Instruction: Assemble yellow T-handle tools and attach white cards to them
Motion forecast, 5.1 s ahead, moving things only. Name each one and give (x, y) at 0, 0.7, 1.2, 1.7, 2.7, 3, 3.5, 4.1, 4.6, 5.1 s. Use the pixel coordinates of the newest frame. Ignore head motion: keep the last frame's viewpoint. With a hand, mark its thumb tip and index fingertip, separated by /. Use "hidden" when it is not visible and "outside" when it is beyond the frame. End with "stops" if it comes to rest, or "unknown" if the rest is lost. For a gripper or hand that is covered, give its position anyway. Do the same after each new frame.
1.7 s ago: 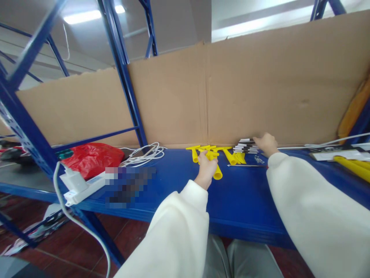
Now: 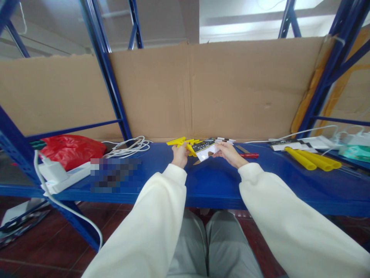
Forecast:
yellow T-handle scraper: (188, 148) (213, 163) (223, 164) (218, 161) (222, 163) (223, 162) (246, 147) (287, 160) hidden hidden
white and black card: (205, 150) (203, 147) (207, 145) (201, 145) (203, 146) (207, 142) (241, 128) (276, 147) stops
left hand: (187, 141)/(180, 138) (192, 138)/(195, 141) (204, 142)/(203, 144) (200, 150)/(197, 142) unknown
right hand: (212, 145)/(214, 146) (211, 144)/(215, 147) (215, 143)/(219, 145) (208, 148)/(216, 148) (206, 156)/(206, 143) (209, 151)/(211, 140) (237, 135)/(245, 129) (275, 151)/(278, 146) (281, 150)/(276, 151) (282, 151)/(277, 150)

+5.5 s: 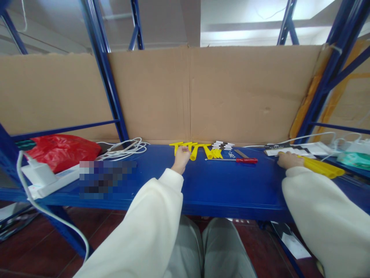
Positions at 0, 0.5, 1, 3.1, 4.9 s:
yellow T-handle: (208, 152) (208, 152) (208, 152) (197, 164) (188, 163)
left hand: (189, 153)/(189, 147) (192, 162)/(194, 153) (199, 156)/(202, 151) (201, 166)/(204, 160) (200, 161)/(201, 159)
right hand: (280, 156)/(277, 155) (257, 136)/(254, 133) (245, 153)/(242, 151) (246, 156)/(242, 157) unknown

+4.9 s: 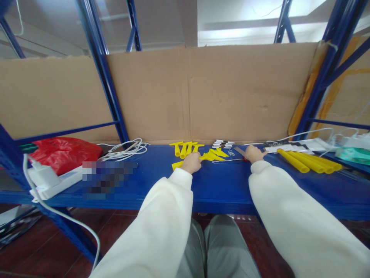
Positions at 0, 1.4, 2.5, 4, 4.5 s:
thin metal blade: hidden (205, 152) (209, 151) (219, 161) (211, 157)
left hand: (200, 160)/(202, 158) (202, 155)/(202, 151) (204, 156)/(203, 152) (209, 160)/(217, 158) (204, 160)/(209, 156)

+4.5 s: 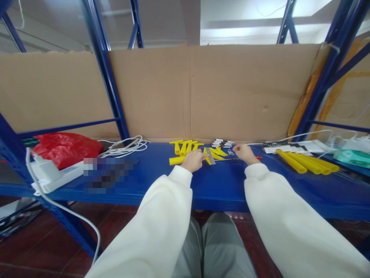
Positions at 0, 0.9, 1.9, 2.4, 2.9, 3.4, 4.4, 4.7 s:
thin metal blade: (210, 156) (208, 160) (209, 161) (209, 162) (210, 163) hidden hidden hidden
small yellow clamp plate: hidden hidden (216, 153) (217, 147) (211, 156) (209, 160) (210, 161) (214, 160)
right hand: (235, 151)/(231, 152) (232, 151)/(231, 152) (220, 156)/(218, 156) (218, 143)/(220, 143) (209, 157)/(214, 150) (207, 159)/(210, 154) (211, 155)/(213, 152) (210, 153)/(211, 154)

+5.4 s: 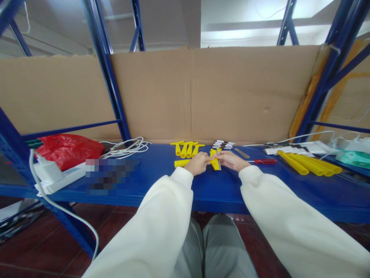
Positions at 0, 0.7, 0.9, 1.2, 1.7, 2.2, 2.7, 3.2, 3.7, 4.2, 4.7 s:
left hand: (208, 162)/(215, 161) (205, 158)/(211, 154) (205, 159)/(212, 154) (205, 160)/(211, 157) (205, 164)/(211, 162) (206, 164)/(212, 162) (207, 164)/(212, 163) (209, 166)/(215, 165) stops
right hand: (211, 157)/(213, 156) (210, 155)/(213, 155) (210, 157)/(212, 157) (223, 153)/(222, 155) (235, 156)/(229, 155) (235, 155)/(231, 157) (235, 155)/(231, 157) unknown

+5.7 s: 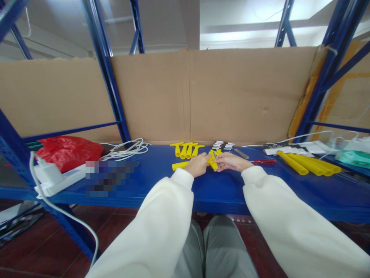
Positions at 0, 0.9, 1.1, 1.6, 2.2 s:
yellow T-handle: (190, 164) (184, 161) (185, 163) (187, 159) (192, 154)
thin metal blade: hidden hidden hidden (209, 143) (188, 128)
small yellow clamp plate: (212, 162) (207, 154) (206, 153) (206, 145) (189, 133)
left hand: (206, 163)/(211, 157) (201, 156)/(208, 151) (203, 155)/(208, 151) (205, 147)/(208, 142) (196, 133)/(193, 139)
right hand: (210, 161)/(211, 161) (237, 153)/(233, 151) (237, 157)/(231, 155) (236, 155)/(232, 156) (234, 155)/(232, 157)

